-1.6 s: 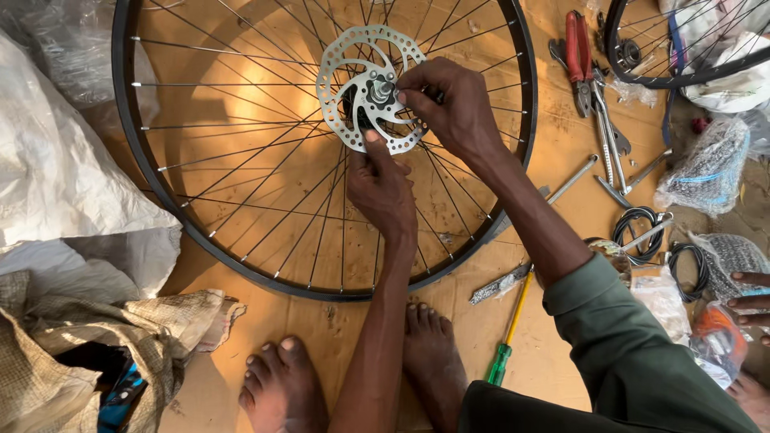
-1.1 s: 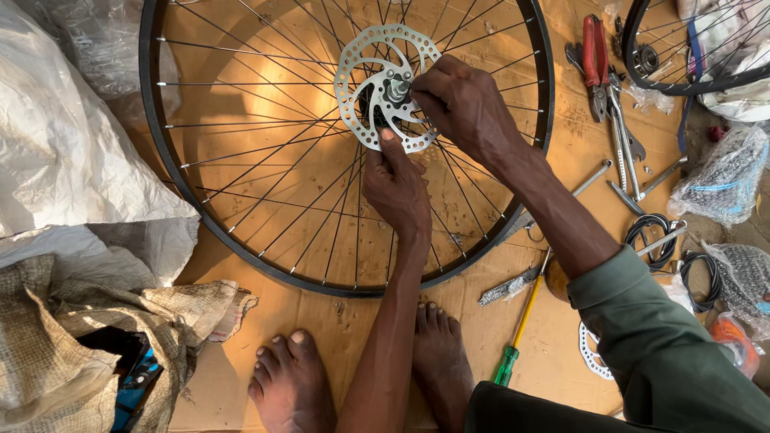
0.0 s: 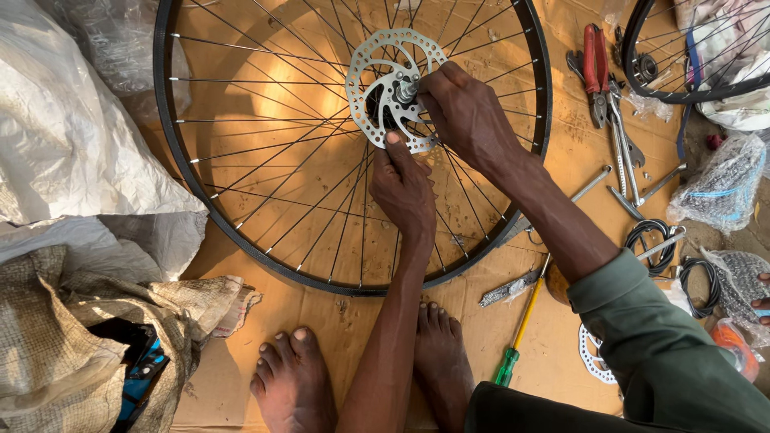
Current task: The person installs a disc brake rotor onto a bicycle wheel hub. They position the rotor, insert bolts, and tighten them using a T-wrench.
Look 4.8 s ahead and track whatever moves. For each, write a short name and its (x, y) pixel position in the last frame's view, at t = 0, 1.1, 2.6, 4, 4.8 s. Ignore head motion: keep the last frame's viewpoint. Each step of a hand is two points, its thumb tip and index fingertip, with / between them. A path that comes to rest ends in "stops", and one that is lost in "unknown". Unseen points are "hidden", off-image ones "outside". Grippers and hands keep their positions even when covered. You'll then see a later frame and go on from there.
left hand: (392, 135)/(412, 149) (393, 136)/(412, 147) (390, 136)/(409, 146) (302, 315)/(290, 318) (303, 318)/(289, 310)

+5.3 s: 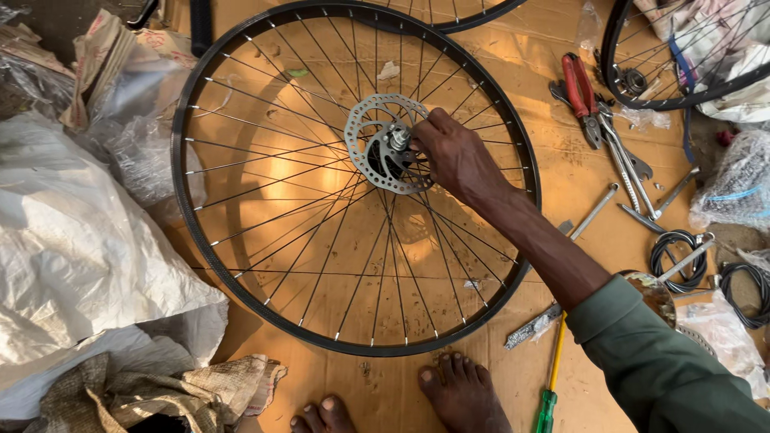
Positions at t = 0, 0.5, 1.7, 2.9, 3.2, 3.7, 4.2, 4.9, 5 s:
silver disc brake rotor: (392, 143) (392, 142) (390, 158) stops
left hand: (355, 374)/(340, 375) (368, 151)/(342, 149) (370, 188)/(349, 184) (373, 185)/(353, 182) (372, 188)/(350, 182) (372, 187)/(351, 184) (371, 186)/(350, 183) (374, 188)/(352, 185) (372, 185)/(345, 182)
right hand: (416, 144)/(416, 138) (417, 143)/(417, 137) (412, 162)/(418, 153) (417, 162)/(418, 152) (414, 161)/(417, 151) (428, 164)/(416, 150) (419, 163)/(415, 150) (416, 159)/(422, 150) (455, 148)/(454, 137)

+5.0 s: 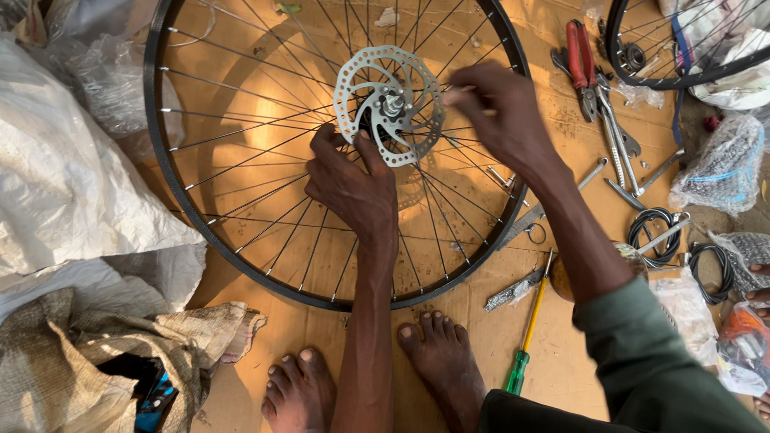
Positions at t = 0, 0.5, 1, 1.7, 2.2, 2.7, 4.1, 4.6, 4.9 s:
silver disc brake rotor: (389, 106) (375, 108) (368, 104) (370, 107) (386, 109) stops
amber grease jar: (563, 277) (563, 277) (629, 282) (681, 337) stops
left hand: (363, 133)/(335, 127) (350, 115)/(323, 128) (345, 121)/(333, 138) (350, 125)/(334, 143) (379, 141)/(360, 157) (378, 148)/(368, 156) (380, 150)/(373, 161) (382, 148)/(370, 154) (381, 149)/(370, 153)
right hand: (453, 97)/(453, 87) (554, 187)/(549, 179) (555, 291)/(558, 263) (572, 231)/(563, 220) (549, 185)/(549, 183) (416, 114)/(409, 100) (404, 122)/(403, 110) (403, 118)/(409, 110) (408, 121)/(410, 106)

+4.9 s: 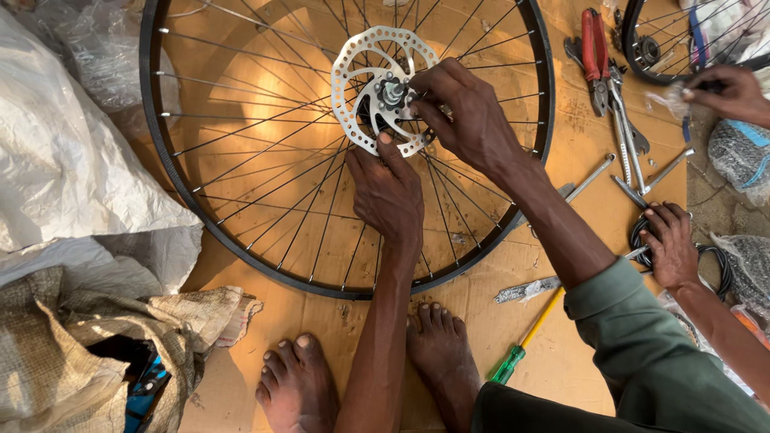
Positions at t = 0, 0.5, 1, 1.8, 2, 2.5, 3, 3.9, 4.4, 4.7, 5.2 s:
black spoked bicycle wheel: (346, 94) (346, 95) (348, 94) (331, 99) (332, 97) (346, 98) (348, 98) (345, 98) (343, 99) (344, 99) (339, 95)
left hand: (385, 136)/(372, 140) (384, 138)/(373, 139) (383, 137)/(374, 142) (385, 113)/(373, 105) (389, 111)/(382, 104) (405, 99)/(373, 80) (368, 112)/(340, 77) (380, 119)/(346, 83) (378, 118)/(346, 82) (377, 120)/(346, 81) (375, 121)/(345, 87)
right hand: (414, 108)/(416, 92) (408, 106)/(420, 98) (412, 109)/(414, 96) (574, 177)/(577, 178) (555, 230)/(554, 224) (554, 214)/(562, 213) (430, 123)/(428, 112) (406, 109)/(411, 99) (413, 113)/(413, 100) (403, 112)/(421, 108) (410, 112)/(416, 102)

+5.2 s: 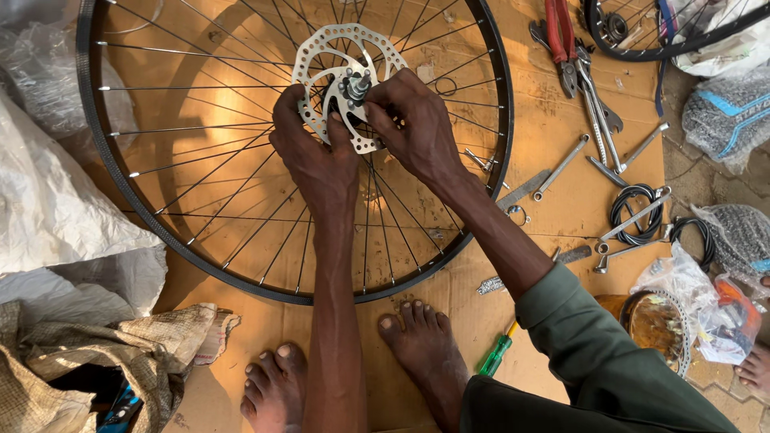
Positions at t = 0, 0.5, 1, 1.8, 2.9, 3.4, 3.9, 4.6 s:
black spoked bicycle wheel: (295, 99) (289, 102) (303, 103) (300, 107) (326, 117) (317, 112) (313, 108) (309, 111)
small metal T-wrench: (482, 161) (482, 161) (482, 161) (482, 161) (519, 157) (566, 123) (429, 59) (409, 67)
left hand: (336, 122)/(300, 90) (359, 115)/(329, 98) (356, 103)/(344, 105) (353, 93)/(349, 87) (334, 71)/(331, 66) (340, 86)/(345, 69) (392, 106)/(367, 68) (398, 103)/(369, 66)
right hand: (369, 110)/(375, 100) (570, 151)/(631, 139) (494, 223)/(502, 216) (564, 199)/(567, 192) (507, 178)/(504, 161) (553, 130)/(561, 118) (434, 62)/(431, 51) (430, 58)/(419, 56)

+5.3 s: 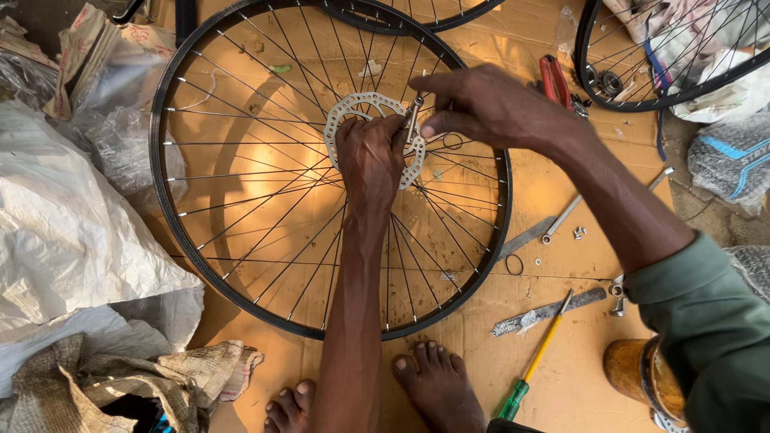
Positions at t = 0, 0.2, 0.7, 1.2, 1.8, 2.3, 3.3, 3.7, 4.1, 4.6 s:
right hand: (423, 128)/(417, 93) (422, 108)/(458, 122) (413, 109)/(452, 117) (409, 107)/(446, 116) (415, 108)/(451, 128) (411, 116)/(458, 124) (414, 125)/(433, 100) (416, 112)/(444, 101) (410, 103)/(437, 106) (401, 82)/(426, 129)

